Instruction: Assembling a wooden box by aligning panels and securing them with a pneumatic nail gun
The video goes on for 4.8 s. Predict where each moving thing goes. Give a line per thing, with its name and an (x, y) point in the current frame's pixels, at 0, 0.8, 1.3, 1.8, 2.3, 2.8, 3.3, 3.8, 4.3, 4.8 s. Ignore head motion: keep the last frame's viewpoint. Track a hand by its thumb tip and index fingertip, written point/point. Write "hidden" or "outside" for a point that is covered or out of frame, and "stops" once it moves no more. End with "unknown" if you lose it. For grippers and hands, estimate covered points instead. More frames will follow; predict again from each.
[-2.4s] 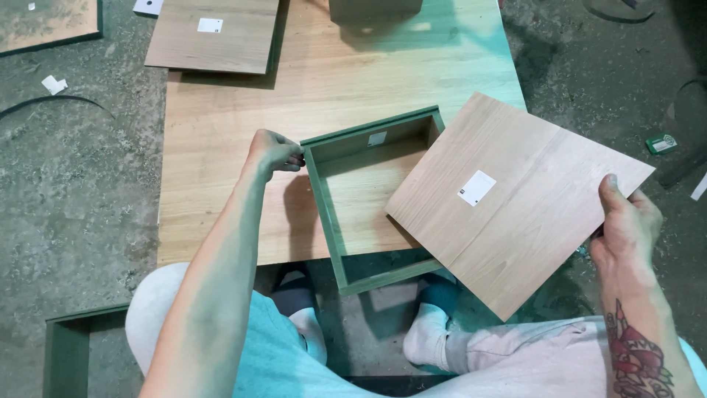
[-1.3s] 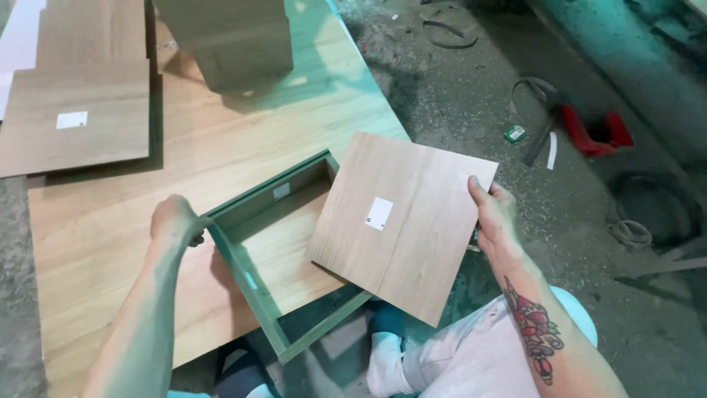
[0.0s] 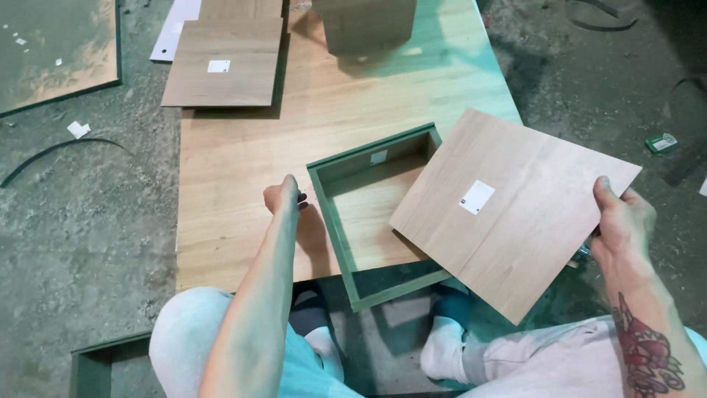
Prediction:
dark-edged wooden box frame: (381, 216) (381, 216) (383, 212) (393, 209) (389, 203) (387, 202) (388, 201) (387, 204) (391, 196) (383, 198)
square wooden panel with white label: (511, 210) (508, 217) (522, 184) (530, 175) (539, 165) (554, 138) (528, 133) (528, 142) (549, 142) (549, 149)
left hand: (288, 182)/(294, 190) (293, 190)/(300, 187) (336, 232)/(321, 198) (322, 264)/(317, 260) (320, 274)/(311, 264) (281, 270)/(284, 264) (315, 275)/(317, 268) (311, 276)/(311, 276) (314, 258)/(316, 256) (304, 273)/(307, 268)
right hand: (603, 183)/(601, 181) (601, 192)/(599, 188) (631, 175)/(617, 169) unknown

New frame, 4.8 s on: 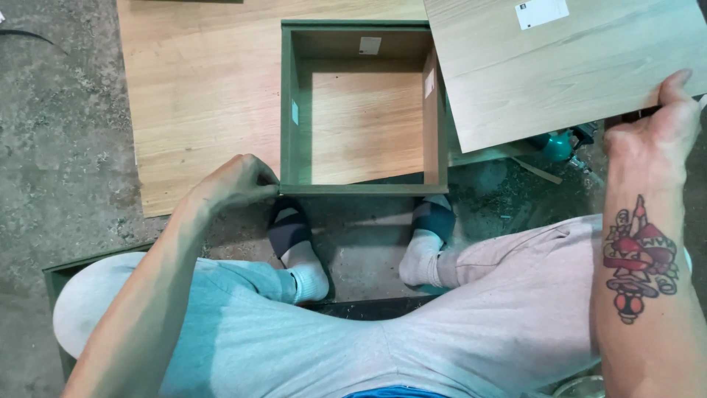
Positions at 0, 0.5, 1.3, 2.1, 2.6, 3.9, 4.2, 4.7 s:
dark-edged wooden box frame: (361, 108) (362, 107) (346, 110) (347, 105) (329, 177) stops
square wooden panel with white label: (561, 40) (558, 42) (594, 42) (598, 31) (456, 68) (329, 101) stops
left hand: (271, 193)/(275, 188) (264, 175)/(266, 179) (425, 188)/(432, 179) (440, 177)/(443, 176) (256, 91)/(258, 108) (243, 114)/(246, 115) (249, 112)/(249, 112) (254, 115)/(249, 108)
right hand: (690, 76)/(676, 63) (687, 69)/(677, 59) outside/(696, 76) outside/(703, 85) (575, 55)/(563, 53) (394, 79)/(415, 65) stops

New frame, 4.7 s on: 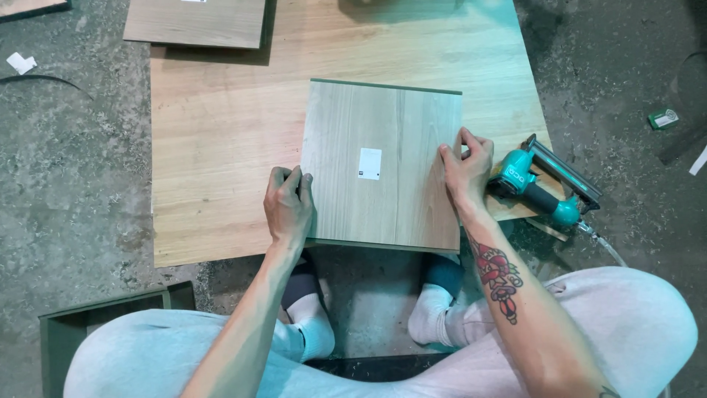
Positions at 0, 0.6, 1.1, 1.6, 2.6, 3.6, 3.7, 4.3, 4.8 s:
left hand: (309, 176)/(303, 168) (308, 179)/(300, 170) (302, 189)/(298, 184) (339, 261)/(308, 226) (326, 252)/(307, 234) (307, 236)/(299, 231) (307, 235)/(300, 230) (303, 239)/(296, 233) (430, 248)/(454, 209)
right hand: (443, 150)/(464, 131) (448, 148)/(464, 131) (441, 137)/(453, 118) (469, 212)/(481, 188) (463, 235)/(473, 228) (461, 226)/(468, 225) (462, 228)/(468, 226) (458, 232)/(465, 230) (504, 206)/(527, 169)

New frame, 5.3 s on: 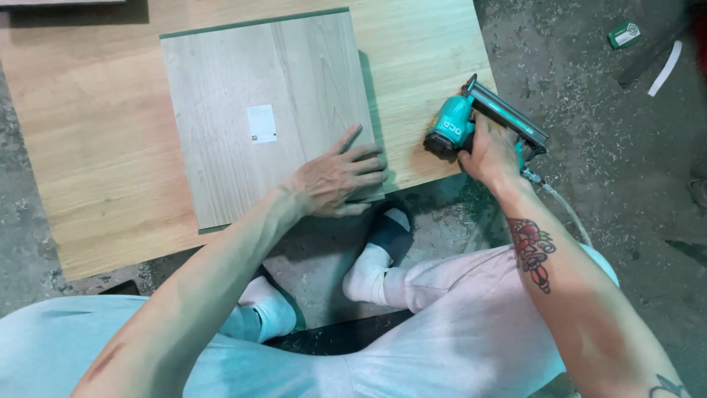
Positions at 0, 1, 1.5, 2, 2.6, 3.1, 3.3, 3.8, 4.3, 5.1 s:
square wooden panel with white label: (274, 117) (274, 117) (274, 117) (274, 117) (292, 113) (281, 114) stops
teal pneumatic nail gun: (482, 126) (496, 131) (494, 134) (497, 149) stops
left hand: (370, 202)/(378, 176) (369, 207)/(383, 177) (372, 208)/(385, 179) (361, 192)/(368, 142) (221, 222)/(217, 215) (226, 226)/(218, 212) (226, 226)/(218, 212) (229, 224)/(222, 215) (230, 224)/(225, 218) (224, 222)/(220, 216)
right hand: (461, 154)/(478, 114) (427, 169)/(446, 118) (447, 170)/(473, 121) (368, 214)/(386, 164) (408, 178)/(415, 171) (408, 172)/(415, 173) (404, 176)/(412, 177) stops

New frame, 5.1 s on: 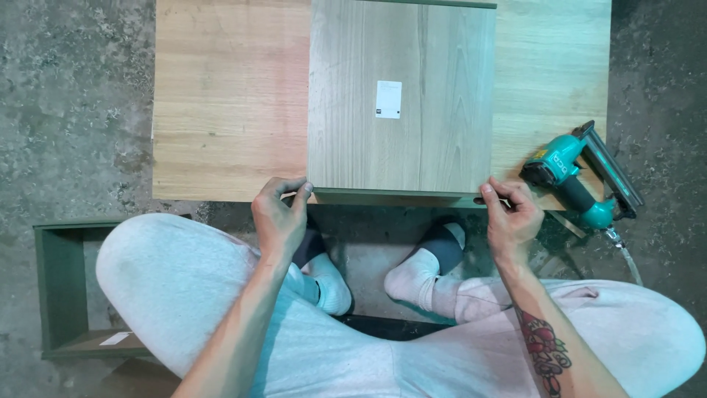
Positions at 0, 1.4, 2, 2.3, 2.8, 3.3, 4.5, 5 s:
square wooden panel with white label: (401, 96) (402, 92) (399, 92) (400, 93) (401, 90) (392, 96) (386, 102) (386, 102)
teal pneumatic nail gun: (579, 179) (579, 179) (579, 179) (579, 179) (579, 179) (579, 179) (595, 183) (551, 199)
left hand: (307, 187)/(304, 180) (307, 187)/(303, 183) (305, 187)/(302, 183) (305, 188)/(303, 185) (304, 184)/(300, 179) (319, 174)/(323, 138) (422, 200)/(450, 179) (425, 199)/(450, 178)
right hand: (485, 185)/(490, 183) (484, 186)/(490, 185) (482, 183)/(488, 182) (482, 183)/(488, 182) (482, 181)/(488, 180) (472, 183)/(482, 177) (567, 194)/(567, 176) (527, 207)/(531, 196)

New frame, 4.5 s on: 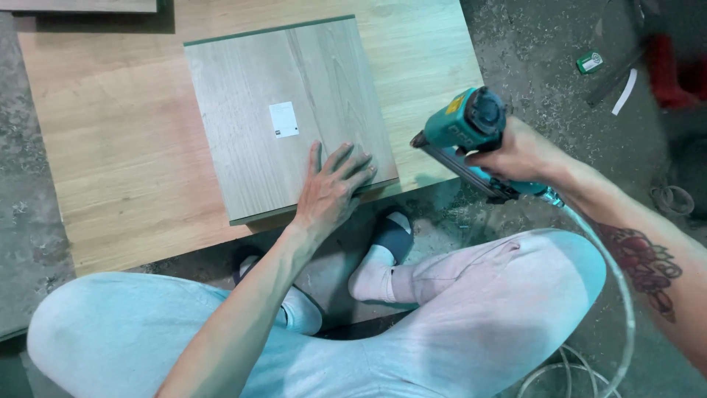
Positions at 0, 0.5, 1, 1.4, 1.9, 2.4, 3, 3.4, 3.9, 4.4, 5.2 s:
teal pneumatic nail gun: (481, 144) (448, 165) (452, 172) (452, 173) (455, 132) (443, 136) stops
left hand: (354, 200)/(372, 174) (356, 198)/(372, 173) (355, 199)/(372, 176) (357, 200)/(374, 176) (249, 193)/(219, 179) (224, 181)/(221, 185) (216, 181)/(209, 180) (237, 200)/(225, 197) (237, 206)/(224, 196) (243, 219)/(221, 205) (246, 223)/(230, 214)
right hand: (467, 161)/(463, 145) (435, 179)/(438, 169) (437, 185)/(449, 179) (434, 187)/(457, 187) (436, 155)/(446, 113) (398, 149)/(401, 166) (414, 144)/(410, 141) (406, 167)/(398, 153) (405, 174)/(395, 158) (412, 184)/(409, 161) (398, 191)/(406, 177)

